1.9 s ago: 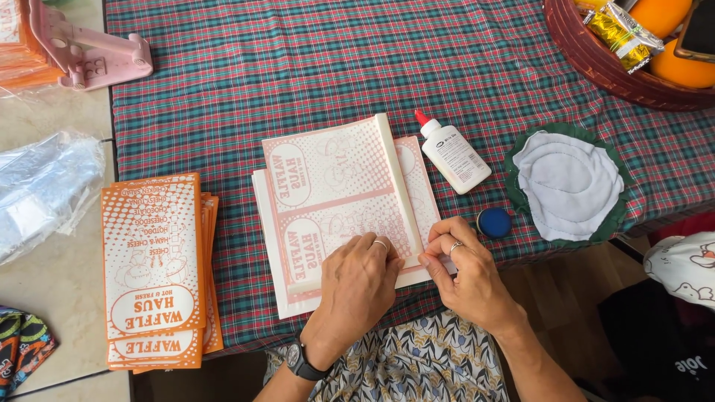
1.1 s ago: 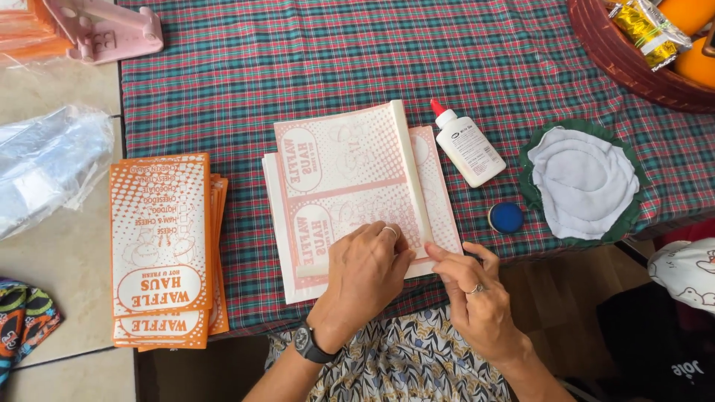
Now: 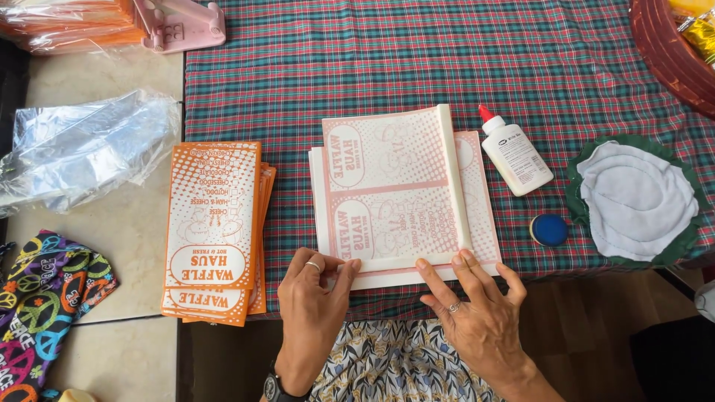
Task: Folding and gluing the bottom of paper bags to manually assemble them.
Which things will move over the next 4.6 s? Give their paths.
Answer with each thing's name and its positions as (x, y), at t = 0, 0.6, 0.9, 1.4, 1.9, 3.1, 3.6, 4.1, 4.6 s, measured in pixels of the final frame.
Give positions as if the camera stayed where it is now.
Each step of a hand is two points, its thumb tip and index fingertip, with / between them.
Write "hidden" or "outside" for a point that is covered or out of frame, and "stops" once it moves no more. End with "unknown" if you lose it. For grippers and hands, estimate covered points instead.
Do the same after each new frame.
orange and white Waffle Haus paper bag: (394, 190) (391, 191) (390, 189) (380, 191) (388, 183) (396, 190) stops
small round blue tin: (549, 230) (549, 230) (549, 230) (498, 240) (440, 252) (342, 263) hidden hidden hidden
left hand: (355, 264)/(342, 271) (328, 263)/(352, 257) (348, 283)/(364, 265) (522, 245)/(557, 221) (432, 272)/(457, 248) (348, 278)/(353, 255) (379, 278)/(385, 258) (371, 280)/(386, 256) (425, 274)/(417, 251)
right hand: (423, 294)/(421, 266) (426, 291)/(422, 263) (425, 291)/(420, 264) (425, 287)/(427, 258) (437, 278)/(435, 282) (434, 290)/(437, 267) (480, 291)/(473, 250) (482, 289)/(468, 252) (479, 286)/(465, 250)

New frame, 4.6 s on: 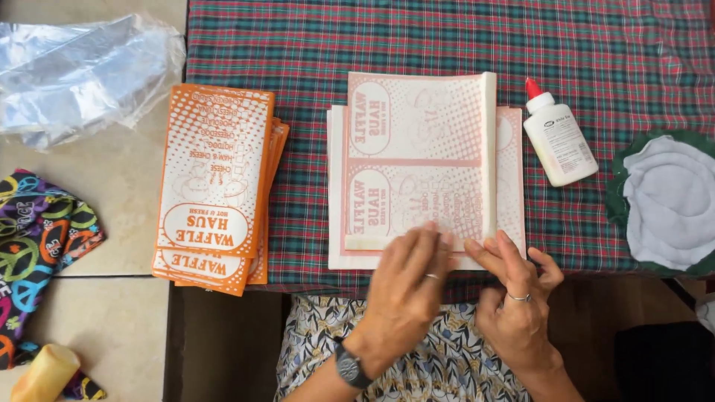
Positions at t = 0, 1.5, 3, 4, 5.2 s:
orange and white Waffle Haus paper bag: (420, 162) (417, 162) (401, 243) (425, 295) (431, 314)
small round blue tin: hidden (488, 268) (580, 211) stops
left hand: (448, 260)/(445, 235) (432, 280)/(414, 240) (470, 317)/(466, 315) (462, 259)/(471, 235) (431, 277)/(432, 269)
right hand: (503, 278)/(497, 239) (470, 263)/(480, 251) (524, 216)/(515, 212) (483, 287)/(481, 265) (495, 336)/(499, 330)

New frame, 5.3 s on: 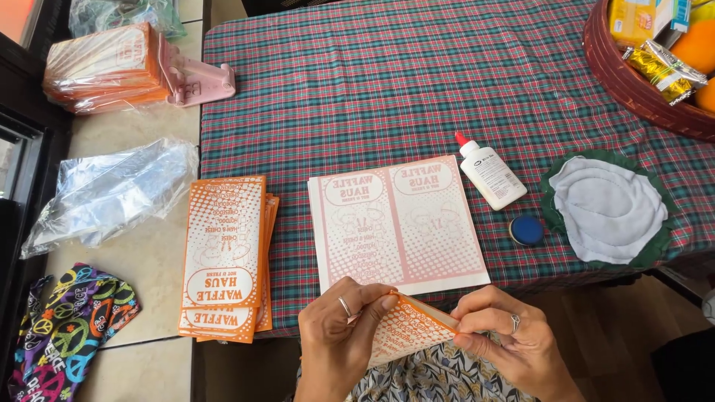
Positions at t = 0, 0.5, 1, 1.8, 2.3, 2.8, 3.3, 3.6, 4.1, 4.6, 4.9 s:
orange and white Waffle Haus paper bag: (402, 329) (413, 335) (392, 222) (391, 225) (397, 226) (395, 223) (394, 222) (392, 223) (390, 224) (388, 228) (393, 221)
small round blue tin: (526, 231) (526, 231) (526, 231) (526, 231) (526, 231) (453, 255) (487, 252) (436, 268) (427, 239) (411, 214) (451, 259)
left hand: (393, 297)/(393, 291) (400, 310)/(397, 304) (375, 295)/(381, 283) (374, 282)/(378, 285) (384, 280)/(389, 258) (384, 279)/(388, 255) (382, 278)/(386, 254) (382, 280)/(386, 256) (372, 281)/(406, 269) (375, 281)/(378, 242) (377, 276)/(381, 240)
right hand: (457, 340)/(458, 334) (461, 338)/(471, 306) (432, 278)/(429, 272) (436, 278)/(427, 275) (470, 264)/(459, 258) (450, 270)/(447, 238) (476, 256)/(479, 236) (424, 275)/(427, 255) (416, 249)/(421, 228) (400, 227)/(402, 204) (439, 269)/(446, 246)

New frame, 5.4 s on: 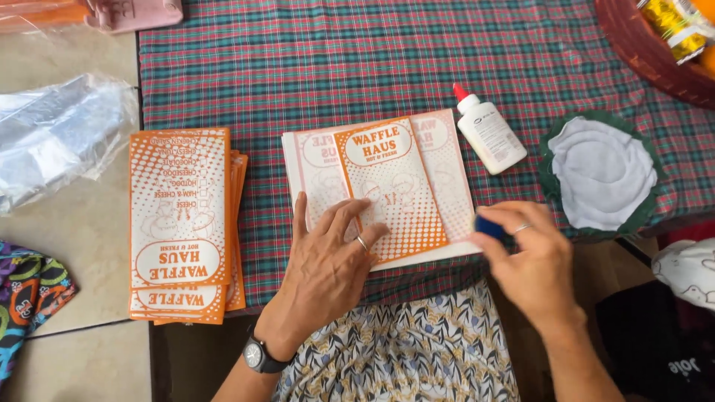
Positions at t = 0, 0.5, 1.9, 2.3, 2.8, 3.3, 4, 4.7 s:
orange and white Waffle Haus paper bag: (390, 190) (397, 199) (187, 217) (181, 216) stops
small round blue tin: (490, 229) (410, 121) (556, 209) stops
pale pink printed Waffle Haus paper sheet: (322, 176) (322, 176) (322, 176) (322, 176) (322, 176) (322, 176) (391, 193) (392, 192)
left hand: (371, 250)/(383, 231) (378, 256)/(391, 238) (165, 192)/(151, 194) (326, 261)/(270, 207) (376, 272)/(367, 269) (376, 277)/(359, 250) (349, 279)/(326, 255) (344, 276)/(327, 261)
right hand: (473, 234)/(481, 212) (393, 135)/(402, 108) (488, 230)/(488, 216) (461, 267)/(463, 241) (463, 263)/(466, 246) (461, 265)/(470, 236) (468, 260)/(477, 240) (469, 261)/(479, 237)

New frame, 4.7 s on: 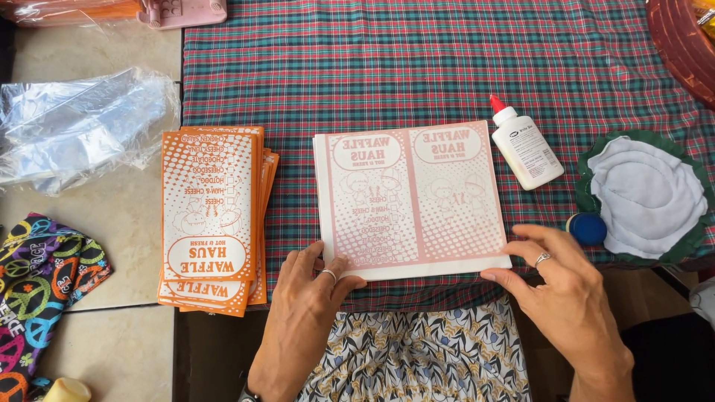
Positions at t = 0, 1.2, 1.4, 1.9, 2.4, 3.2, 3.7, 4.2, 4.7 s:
left hand: (360, 281)/(344, 264) (359, 282)/(348, 268) (358, 284)/(350, 271) (356, 272)/(340, 268) (348, 280)/(340, 261) (349, 277)/(344, 269) (345, 275)/(341, 268) (340, 273)/(338, 274) (349, 280)/(335, 286)
right hand: (490, 277)/(502, 253) (426, 276)/(424, 255) (428, 276)/(424, 256) (424, 266)/(424, 258) stops

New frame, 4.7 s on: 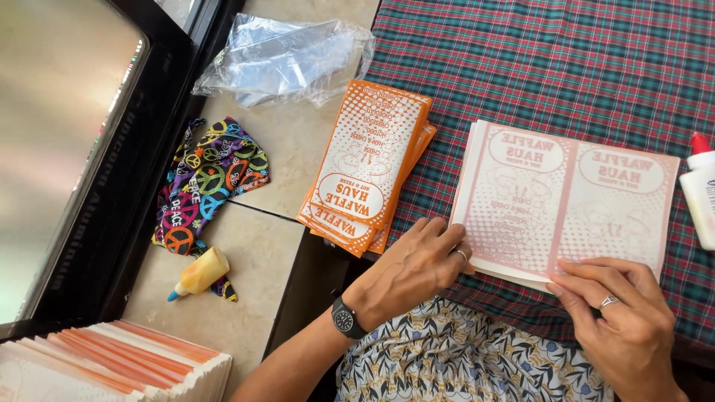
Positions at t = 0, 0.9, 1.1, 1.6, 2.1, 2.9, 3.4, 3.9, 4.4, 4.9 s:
left hand: (469, 264)/(452, 264) (476, 262)/(448, 258) (475, 260)/(448, 258) (468, 252)/(456, 262) (459, 252)/(453, 266) (472, 259)/(467, 245) (465, 251)/(458, 249) (467, 244)/(455, 247) (471, 243)/(459, 248) (469, 253)/(497, 246)

